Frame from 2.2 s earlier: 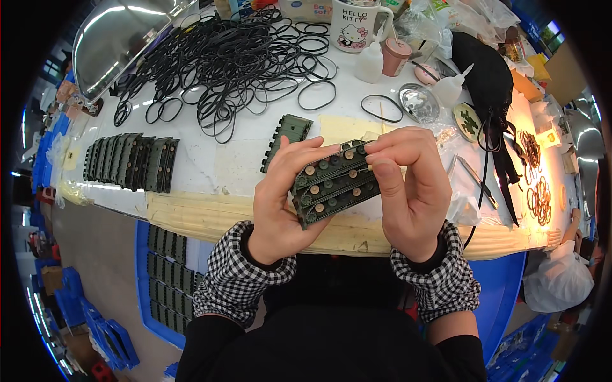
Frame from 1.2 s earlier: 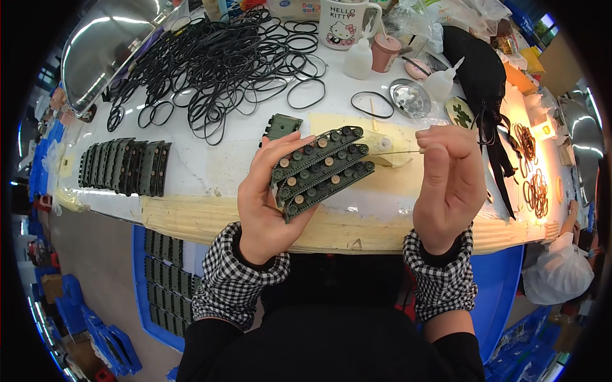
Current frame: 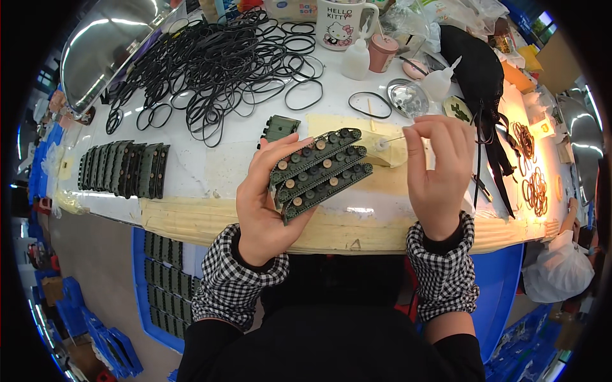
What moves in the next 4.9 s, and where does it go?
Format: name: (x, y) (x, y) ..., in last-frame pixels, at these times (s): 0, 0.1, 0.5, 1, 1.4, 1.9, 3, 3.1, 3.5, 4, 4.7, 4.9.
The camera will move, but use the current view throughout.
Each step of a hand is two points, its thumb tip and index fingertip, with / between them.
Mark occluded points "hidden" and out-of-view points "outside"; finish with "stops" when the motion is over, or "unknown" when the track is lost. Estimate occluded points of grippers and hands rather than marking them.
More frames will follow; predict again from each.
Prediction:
stack of green toy tank chassis: (318, 174) (319, 174) (327, 186) (321, 193) (321, 175) (322, 179) (312, 167) (313, 167) (312, 172) (310, 173) (306, 168) (316, 178)
thin glue applicator needle: (394, 139) (391, 144) (350, 152) (339, 149) (406, 128) (352, 178) (385, 144) (395, 138) (329, 182) (325, 179) (391, 138) (391, 138)
left hand: (317, 195)/(305, 144) (317, 196)/(308, 146) (328, 204)/(326, 157) (328, 206)/(328, 158) (317, 197)/(310, 148) (320, 199)/(314, 151) (310, 190)/(294, 139) (312, 191)/(296, 140) (318, 192)/(302, 141) (319, 193)/(304, 140) (311, 193)/(290, 139) (316, 210)/(299, 149)
right hand: (408, 130)/(417, 133) (403, 137)/(410, 136) (360, 151)/(369, 151) (345, 146)/(354, 146) (427, 121)/(431, 123) (362, 164)/(374, 162) (398, 138)/(403, 138) (413, 131)/(421, 136) (335, 172)/(346, 170) (332, 169)/(345, 169) (400, 139)/(408, 119) (376, 218)/(383, 177)

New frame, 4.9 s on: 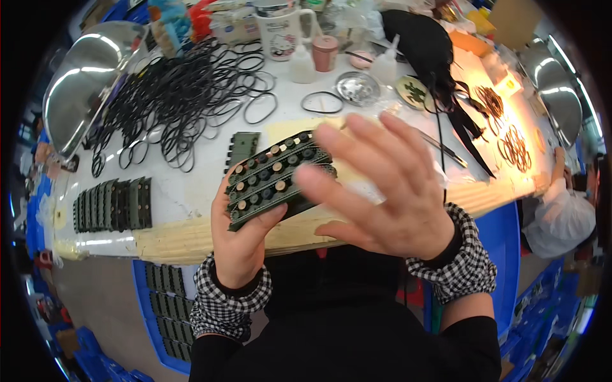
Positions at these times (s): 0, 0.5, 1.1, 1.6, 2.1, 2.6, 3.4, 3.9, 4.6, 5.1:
stack of green toy tank chassis: (275, 179) (525, 242) (468, 229) (479, 228) (465, 230) (462, 235) stops
stack of green toy tank chassis: (134, 203) (134, 203) (134, 203) (134, 203) (134, 203) (134, 203) (139, 199) (146, 197) (154, 196) (154, 194)
left hand: (280, 207)/(257, 157) (418, 308)/(427, 194) (354, 287)/(373, 244) (342, 278)/(360, 238) (338, 283)/(357, 241) (290, 258)/(297, 212) (157, 206)/(141, 199) (157, 204)/(133, 191) (156, 199)/(133, 184) (155, 196)/(135, 180)
right hand: (331, 201)/(315, 158) (486, 227)/(522, 193) (451, 235)/(464, 229) (465, 232)/(472, 231) (461, 226)/(473, 225) (486, 219)/(490, 218) (521, 170)/(514, 169) (511, 173)/(503, 173) (509, 177)/(502, 178) (510, 179)/(502, 179)

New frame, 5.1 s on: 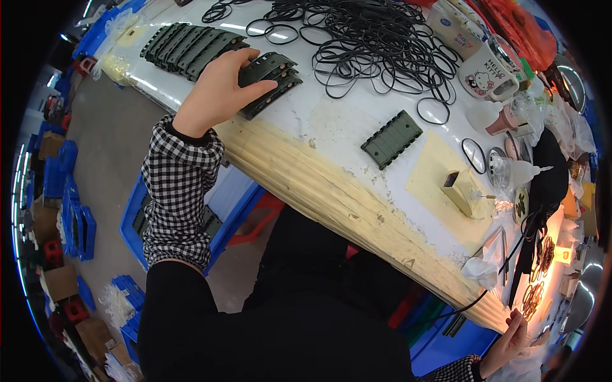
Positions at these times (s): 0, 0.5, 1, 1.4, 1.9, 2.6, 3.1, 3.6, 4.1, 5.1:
stack of green toy tank chassis: (268, 80) (271, 78) (267, 75) (410, 159) (436, 224) (452, 227) (440, 222) (443, 220) (435, 178) (435, 202)
thin glue applicator needle: (489, 197) (489, 197) (489, 197) (489, 197) (489, 197) (489, 197) (489, 197) (489, 197) (489, 197) (501, 203)
left hand: (269, 84)/(258, 52) (274, 89)/(266, 53) (272, 95)/(265, 52) (400, 198)/(415, 96) (414, 244)/(470, 158) (396, 281)/(469, 188) (419, 236)/(457, 193) (424, 234)/(460, 192) (422, 201)/(441, 144) (424, 219)/(445, 177)
right hand: (519, 319)/(513, 313) (519, 318)/(513, 314) (525, 319)/(520, 313) (432, 259)/(475, 214) (424, 268)/(504, 192) (449, 240)/(483, 200) (445, 239)/(483, 201) (449, 239)/(483, 198) (495, 201)/(502, 197) (516, 208)/(509, 204)

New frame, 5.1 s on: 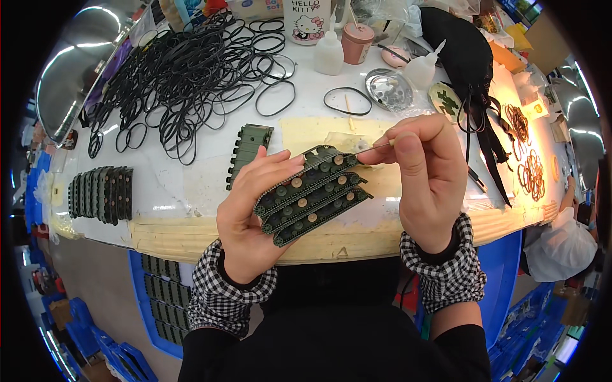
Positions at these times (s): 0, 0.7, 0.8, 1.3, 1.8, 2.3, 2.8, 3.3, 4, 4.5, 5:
stack of green toy tank chassis: (310, 195) (300, 188) (297, 186) (305, 190) (304, 191) (295, 186) (298, 186) (295, 184) (311, 192) stops
thin glue applicator needle: (368, 150) (377, 135) (368, 143) (366, 156) (360, 157) (380, 152) (361, 165) (372, 147) (343, 156) (379, 137) (351, 175)
left hand: (315, 214)/(300, 166) (306, 208)/(285, 161) (304, 206)/(282, 157) (311, 211)/(290, 161) (309, 210)/(290, 163) (302, 206)/(279, 157) (295, 202)/(273, 153) (300, 205)/(276, 156) (315, 212)/(297, 165) (303, 210)/(287, 161) (306, 210)/(289, 158)
right hand: (399, 136)/(391, 136) (396, 128)/(401, 130) (381, 137)/(388, 137) (387, 144)/(381, 141) (381, 147)/(377, 143) (404, 142)/(412, 147) (382, 155)/(379, 153) (386, 140)/(394, 142) (365, 145)/(360, 142) (398, 129)/(410, 131) (368, 166)/(374, 160)

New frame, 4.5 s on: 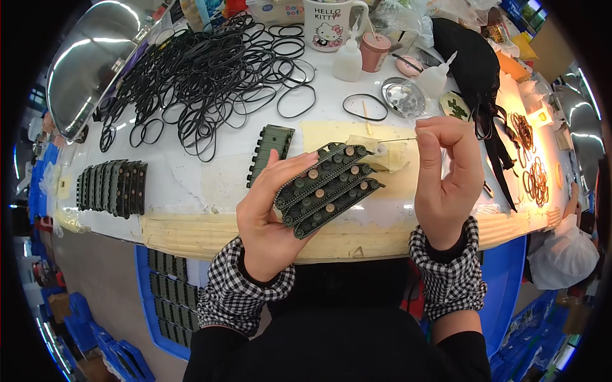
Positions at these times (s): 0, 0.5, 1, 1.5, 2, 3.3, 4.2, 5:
stack of green toy tank chassis: (326, 188) (328, 189) (328, 189) (322, 185) (315, 180) (320, 182) stops
thin glue applicator needle: (398, 140) (374, 173) (361, 172) (385, 151) (387, 148) (401, 151) (375, 154) (345, 185)
left hand: (321, 209)/(310, 160) (325, 208)/(312, 158) (324, 208)/(310, 160) (327, 206)/(307, 156) (318, 203)/(295, 151) (326, 202)/(305, 154) (334, 207)/(309, 157) (331, 207)/(294, 168)
right hand: (415, 133)/(425, 136) (389, 166)/(394, 161) (377, 160)/(380, 157) (399, 144)/(407, 143) (400, 146)/(407, 145) (415, 151)/(428, 147) (397, 142)/(398, 141) (359, 171)/(366, 169)

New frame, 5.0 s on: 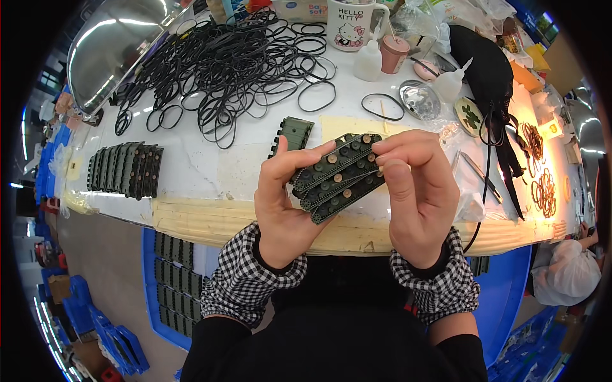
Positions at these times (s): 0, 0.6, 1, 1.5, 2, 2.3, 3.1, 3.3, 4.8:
thin glue applicator needle: (363, 176) (363, 173) (403, 148) (359, 184) (401, 157) (401, 148) (344, 150) (345, 151) (351, 173)
left hand: (346, 199)/(314, 158) (349, 200)/(314, 157) (340, 192)/(303, 153) (341, 192)/(303, 152) (336, 192)/(298, 151) (341, 193)/(292, 143) (344, 198)/(305, 145) (345, 199)/(305, 145) (345, 195)/(293, 133)
right hand: (378, 163)/(384, 161) (377, 162)/(384, 160) (420, 142)/(428, 143) (369, 172)/(377, 168) (420, 149)/(423, 149) (418, 140)/(426, 141) (353, 151)/(362, 148) (353, 149)/(361, 147) (366, 157)/(374, 154)

